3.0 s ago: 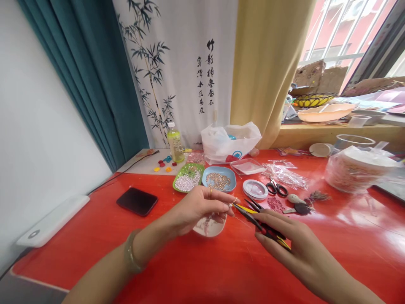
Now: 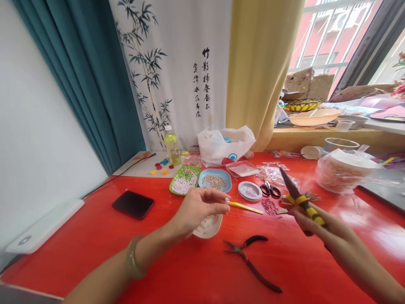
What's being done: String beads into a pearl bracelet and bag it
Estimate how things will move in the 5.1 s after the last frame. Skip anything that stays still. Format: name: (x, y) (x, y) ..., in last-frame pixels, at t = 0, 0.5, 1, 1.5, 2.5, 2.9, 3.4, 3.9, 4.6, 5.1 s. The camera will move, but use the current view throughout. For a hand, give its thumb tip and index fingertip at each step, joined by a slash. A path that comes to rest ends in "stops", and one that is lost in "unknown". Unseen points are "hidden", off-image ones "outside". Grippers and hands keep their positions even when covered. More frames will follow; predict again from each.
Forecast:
pearl bead strand: (227, 203) (227, 202) hidden hidden (235, 212) (230, 204) (226, 209) (228, 205) (230, 207) (232, 210)
yellow and black long-nose pliers: (302, 203) (264, 222) (257, 225) (259, 229) (275, 209) (302, 226) (301, 230) stops
yellow tweezers: (246, 208) (246, 208) (246, 208) (246, 208) (246, 208) (246, 208) (236, 202) (260, 205) (260, 239) (259, 237)
left hand: (231, 208)/(227, 199) (230, 209)/(226, 200) (243, 226)/(241, 214) (242, 230)/(243, 219) (239, 220)/(236, 211) (232, 208)/(232, 200) (230, 203)/(232, 197) (231, 208)/(232, 198) (232, 210)/(235, 201) (233, 212)/(236, 204)
right hand: (292, 218)/(285, 213) (266, 237)/(256, 221) (269, 229)/(258, 224) (272, 234)/(260, 228) (266, 218)/(265, 223) (299, 237)/(303, 235) (238, 201)/(239, 205) (256, 204)/(249, 202) (241, 212)/(242, 233) (240, 213)/(241, 235)

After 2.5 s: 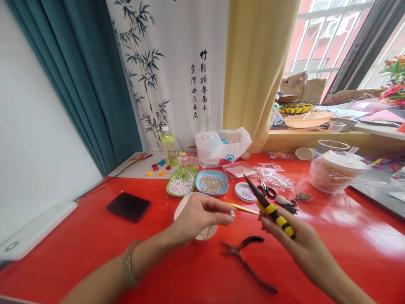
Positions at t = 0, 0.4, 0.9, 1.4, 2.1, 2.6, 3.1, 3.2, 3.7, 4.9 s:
pearl bead strand: (232, 215) (227, 206) (222, 211) (224, 207) (227, 210) (229, 212) (229, 212) (229, 212) (228, 211) (225, 201)
yellow and black long-nose pliers: (271, 211) (296, 227) (296, 232) stops
yellow tweezers: (244, 209) (244, 209) (233, 204) (256, 209) (256, 242) (255, 241) (256, 240) (255, 240) (255, 240) (235, 216)
left hand: (235, 222)/(233, 213) (229, 210)/(229, 202) (227, 206)/(229, 199) (227, 210)/(229, 200) (229, 212)/(231, 203) (230, 214)/(232, 206) (230, 215)/(233, 207) (230, 215)/(232, 206) (231, 215)/(231, 206) (227, 205)/(222, 192)
right hand: (262, 220)/(261, 224) (294, 238)/(298, 236) (235, 203)/(235, 207) (252, 206)/(245, 204) (237, 214)/(239, 235) (236, 215)/(238, 237) (236, 215)/(241, 235) (236, 214)/(240, 235) (236, 213)/(241, 236) (240, 216)/(236, 220)

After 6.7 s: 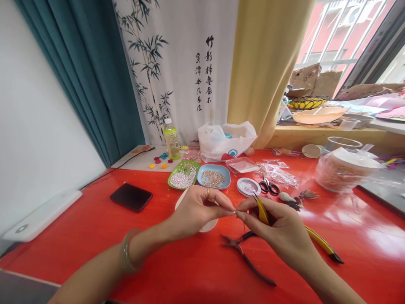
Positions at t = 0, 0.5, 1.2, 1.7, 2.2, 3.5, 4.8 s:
pearl bead strand: (234, 213) (235, 216) (236, 218) (235, 209) (207, 228) (202, 238) (218, 234)
yellow tweezers: (263, 213) (263, 218) (261, 217) (264, 213) (267, 213) (270, 218) (270, 209)
left hand: (236, 213)/(233, 212) (236, 214)/(233, 214) (238, 216)/(236, 218) (237, 209)/(231, 207) (236, 213)/(234, 214) (236, 210)/(235, 217) (238, 214)/(250, 220)
right hand: (240, 212)/(238, 216) (238, 214)/(240, 220) (238, 216)/(244, 223) (239, 211)/(238, 214) (245, 207)/(241, 211) (248, 211)/(244, 214) (245, 202)/(246, 208)

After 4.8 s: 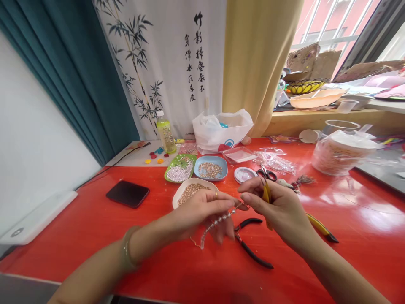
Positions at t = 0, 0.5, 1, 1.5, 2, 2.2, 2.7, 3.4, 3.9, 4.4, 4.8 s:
pearl bead strand: (214, 225) (214, 224) (219, 203) (207, 187) (202, 181) (201, 179) (203, 178) (204, 176) (210, 165) (217, 169) (206, 206)
yellow tweezers: (266, 196) (256, 185) (252, 190) (248, 195) stops
left hand: (234, 203)/(247, 208) (231, 201)/(234, 206) (210, 174)/(210, 174) (186, 156)/(187, 153) (183, 154)/(183, 151) (182, 154)/(183, 151) (181, 152)/(181, 149) (179, 149)/(181, 147) (172, 145)/(174, 144) (182, 150)/(184, 147) (208, 177)/(214, 162)
right hand: (240, 191)/(242, 197) (239, 184)/(240, 195) (230, 194)/(221, 197) (220, 204)/(213, 207) (221, 204)/(216, 210) (220, 202)/(216, 212) (226, 195)/(215, 202) (228, 198)/(223, 208) (241, 178)/(244, 191) (255, 169)/(254, 173) (229, 186)/(224, 178)

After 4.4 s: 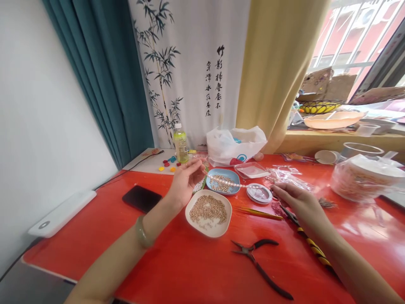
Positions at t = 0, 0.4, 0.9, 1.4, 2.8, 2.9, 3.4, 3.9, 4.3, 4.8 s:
pearl bead strand: (233, 184) (223, 221) (213, 217) (219, 246) (194, 226) (192, 222) (186, 207) (196, 216) (203, 220) (207, 225)
small black-handled pliers: (259, 260) (259, 260) (259, 260) (259, 260) (255, 237) (254, 230) (281, 236) stops
left hand: (202, 163)/(204, 161) (227, 192)/(231, 178) (230, 201)/(233, 190) (236, 232)/(236, 220) (212, 204)/(213, 208) (209, 201)/(211, 205) (203, 188)/(204, 191) (210, 200)/(213, 203) (218, 206)/(220, 209) (220, 210)/(223, 212)
right hand: (271, 188)/(270, 192) (246, 203)/(240, 194) (228, 206)/(232, 210) (229, 222)/(232, 227) (258, 244)/(253, 233) (250, 232)/(247, 226) (218, 210)/(215, 215) (217, 213)/(214, 212) (226, 212)/(227, 222) (224, 218)/(228, 230)

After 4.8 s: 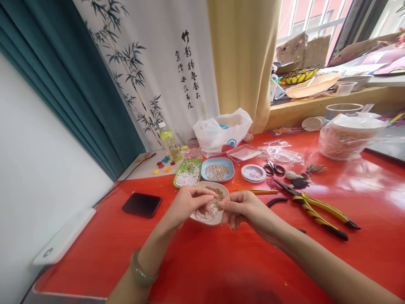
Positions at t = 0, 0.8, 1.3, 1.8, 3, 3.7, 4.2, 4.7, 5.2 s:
right hand: (217, 203)/(223, 215) (218, 203)/(223, 214) (215, 200)/(219, 209) (215, 200)/(219, 210) (216, 202)/(220, 212) (216, 199)/(221, 207) (216, 201)/(221, 207) (218, 198)/(221, 203) (220, 197)/(221, 203)

